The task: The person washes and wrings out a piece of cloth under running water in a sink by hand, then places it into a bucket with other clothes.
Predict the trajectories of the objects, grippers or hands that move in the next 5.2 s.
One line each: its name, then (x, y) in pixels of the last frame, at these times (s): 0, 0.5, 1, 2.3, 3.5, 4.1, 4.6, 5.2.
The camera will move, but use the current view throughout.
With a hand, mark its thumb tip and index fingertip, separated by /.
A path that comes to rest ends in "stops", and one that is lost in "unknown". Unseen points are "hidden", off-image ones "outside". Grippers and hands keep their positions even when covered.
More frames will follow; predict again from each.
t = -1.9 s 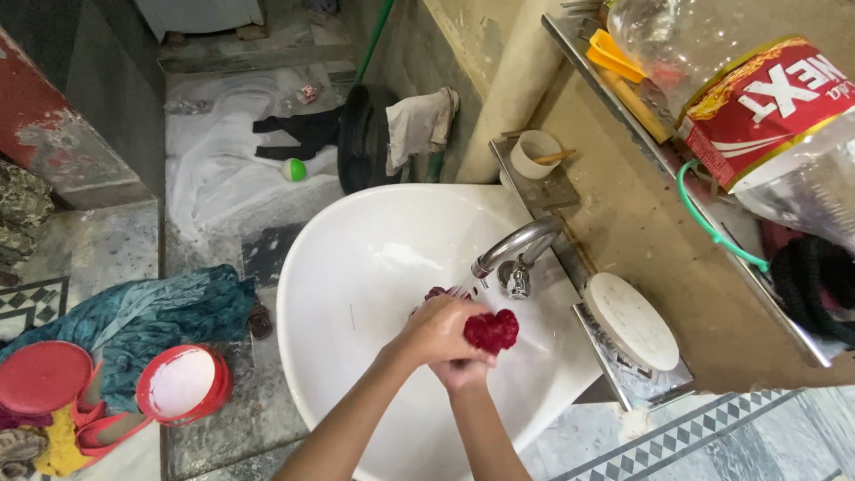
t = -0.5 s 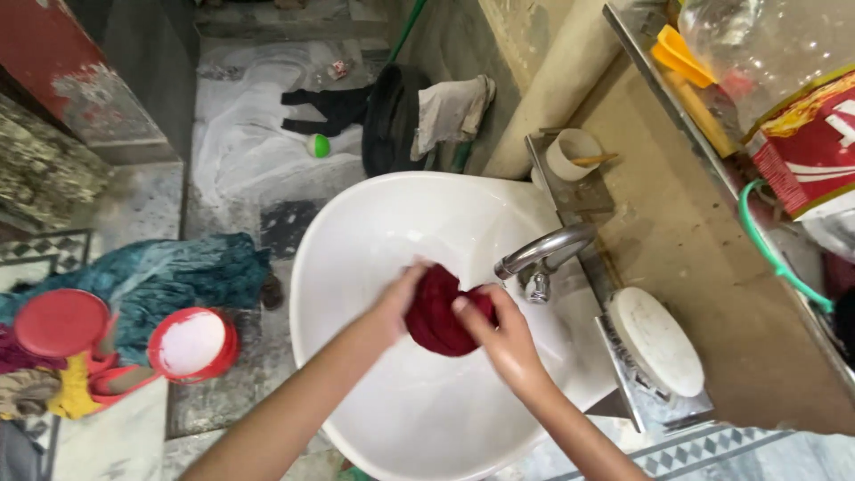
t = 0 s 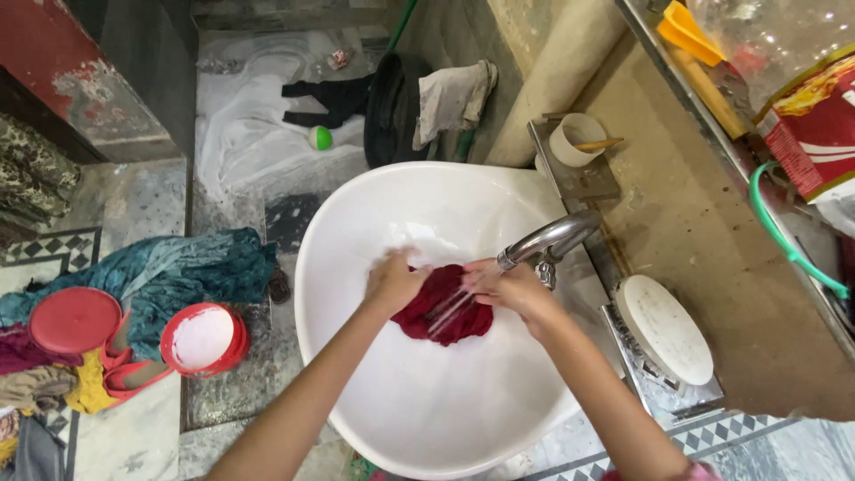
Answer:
dark red cloth: (444, 307) (432, 307) (457, 341) (430, 329) (435, 325) stops
left hand: (428, 264)/(413, 256) (460, 306)/(458, 269) (465, 280)/(457, 293) (428, 279)/(408, 263) (448, 298)/(456, 282) (429, 291)/(432, 287) (440, 293)/(441, 289) (452, 299)/(451, 296)
right hand: (480, 283)/(471, 274) (472, 289)/(456, 291) (477, 279)/(464, 280) (471, 286)/(458, 292) (470, 289)/(453, 289) (478, 286)/(465, 289) (478, 284)/(461, 289) (478, 287)/(458, 282)

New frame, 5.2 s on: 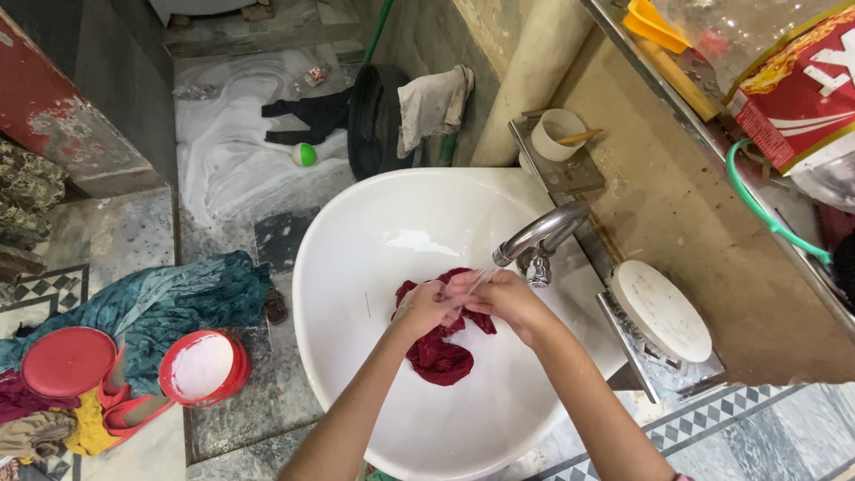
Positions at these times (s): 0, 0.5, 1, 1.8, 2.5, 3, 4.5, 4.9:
dark red cloth: (440, 331) (441, 331) (441, 332) (441, 317) (423, 325) (450, 337) (444, 329) (441, 321)
left hand: (452, 303)/(450, 299) (448, 302)/(446, 296) (438, 302)/(443, 301) (441, 361)/(437, 333) (443, 353)/(441, 312) (458, 308)/(445, 264) (449, 327)/(410, 292) (435, 320)/(440, 296)
right hand: (476, 288)/(456, 285) (481, 289)/(465, 290) (487, 273)/(470, 273) (473, 303)/(451, 301) (469, 297)/(452, 294) (516, 276)/(561, 257) (523, 267)/(550, 267) (468, 293)/(476, 287)

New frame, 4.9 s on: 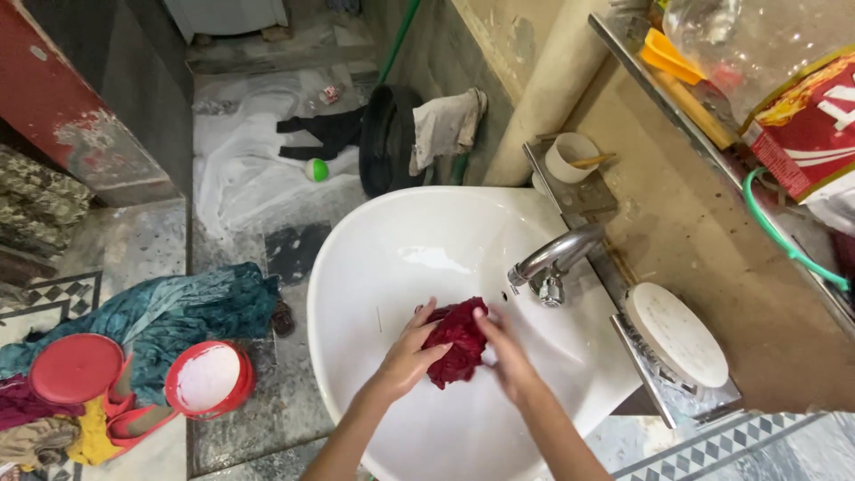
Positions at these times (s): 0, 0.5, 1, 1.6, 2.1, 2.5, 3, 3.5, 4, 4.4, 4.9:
dark red cloth: (456, 343) (411, 357) (451, 298) (406, 355) (413, 310) (409, 315) (455, 351) (417, 289) (355, 356) (408, 369) outside
left hand: (449, 342)/(454, 318) (368, 336)/(362, 278) (457, 339)/(451, 321) (456, 327)/(456, 204) (418, 237)/(380, 199) (379, 316)/(423, 290) (491, 344)/(479, 319) (385, 268)/(418, 249) (483, 305)/(479, 317) (449, 377)/(435, 371) (455, 393)/(458, 391)
right hand: (483, 315)/(489, 309) (441, 286)/(454, 293) (532, 91)/(546, 142) (419, 327)/(474, 247) (445, 290)/(451, 279) (433, 298)/(454, 259) (511, 325)/(462, 312) (454, 249)/(467, 260) (399, 407)/(386, 383) (364, 421)/(368, 405) (376, 423)/(377, 411)

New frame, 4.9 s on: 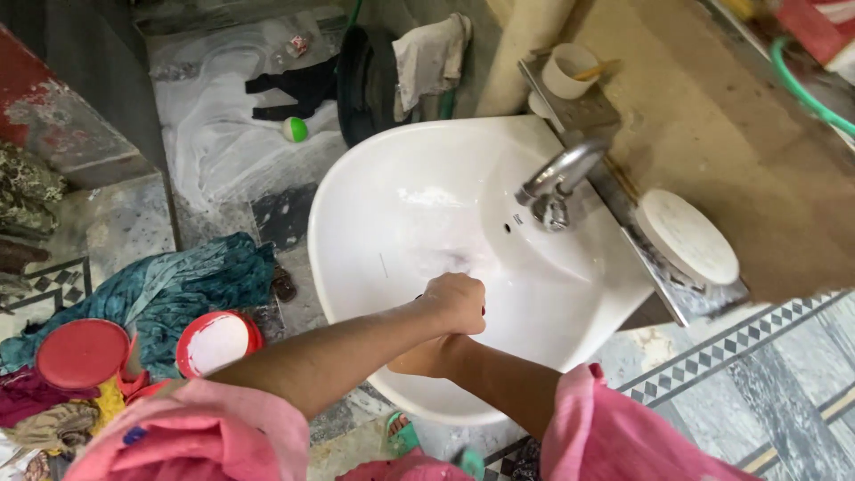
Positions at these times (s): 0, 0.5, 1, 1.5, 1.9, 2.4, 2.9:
dark red cloth: (504, 365) (572, 459) outside outside outside stops
left hand: (467, 319)/(470, 318) (563, 344)/(542, 379) (546, 464)/(528, 450) outside/(577, 475) outside/(604, 458) outside outside
right hand: (395, 354)/(394, 343) (514, 446)/(529, 441) outside outside outside outside outside

